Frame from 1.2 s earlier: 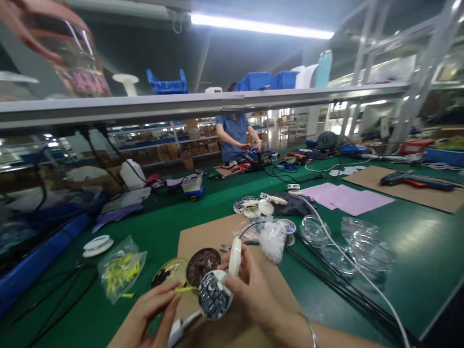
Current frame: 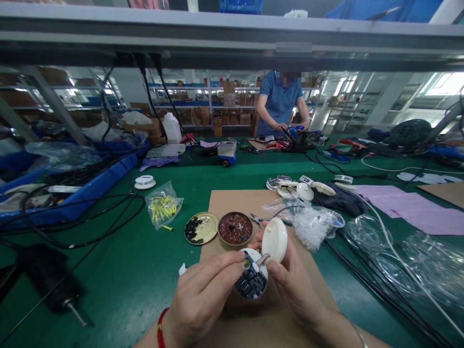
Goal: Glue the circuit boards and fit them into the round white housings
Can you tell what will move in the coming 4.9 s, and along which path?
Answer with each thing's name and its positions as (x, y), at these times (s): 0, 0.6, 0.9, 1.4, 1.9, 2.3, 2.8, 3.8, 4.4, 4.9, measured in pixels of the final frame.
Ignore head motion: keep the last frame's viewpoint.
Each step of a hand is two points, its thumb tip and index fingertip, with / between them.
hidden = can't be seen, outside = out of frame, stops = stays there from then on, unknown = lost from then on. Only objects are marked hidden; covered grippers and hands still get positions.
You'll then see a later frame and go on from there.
round white housing with circuit board: (250, 275) (253, 267) (244, 255) (236, 254) (234, 249) (254, 263) (251, 256) (257, 260) (259, 260) (255, 254)
round white cover: (274, 242) (278, 234) (276, 234) (269, 244) (265, 247) (269, 259) (272, 251) (269, 257) (269, 254) (256, 237)
small yellow strip: (246, 264) (246, 247) (246, 240) (242, 242) (245, 242) (262, 254) (260, 249) hidden hidden hidden
left hand: (230, 277)/(246, 269) (262, 299)/(250, 249) (250, 275)/(235, 235) (246, 264)/(232, 233) (245, 263)/(235, 227) (253, 282)/(245, 244) (253, 275)/(240, 242) (256, 280)/(249, 244) (252, 278)/(252, 246) (249, 258)/(240, 238)
right hand: (269, 261)/(266, 226) (277, 246)/(267, 228) (276, 248)/(268, 221) (267, 265)/(271, 217) (267, 258)/(259, 222) (256, 274)/(258, 231) (275, 253)/(264, 227) (279, 243)/(256, 230) (272, 260)/(256, 230) (257, 264)/(255, 237)

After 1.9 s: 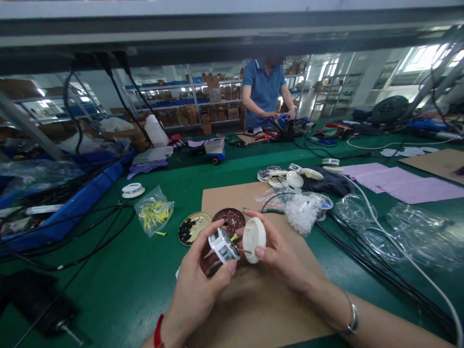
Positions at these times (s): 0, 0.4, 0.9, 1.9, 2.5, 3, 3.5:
round white housing with circuit board: (223, 246) (243, 257) (241, 250) (248, 253) (250, 253) (245, 248) (248, 245)
round white cover: (254, 240) (258, 251) (261, 243) (259, 249) (259, 245) (245, 231) (251, 234)
small yellow strip: (234, 238) (251, 247) (250, 242) hidden hidden hidden hidden
left hand: (234, 258)/(223, 225) (244, 275)/(232, 240) (245, 268)/(229, 238) (249, 272)/(239, 238) (246, 271)/(243, 240) (239, 252)/(231, 234) (240, 251)/(232, 232)
right hand: (254, 251)/(247, 215) (247, 266)/(245, 225) (263, 244)/(252, 220) (267, 234)/(245, 224) (260, 251)/(245, 224) (247, 257)/(244, 231) (246, 248)/(245, 230)

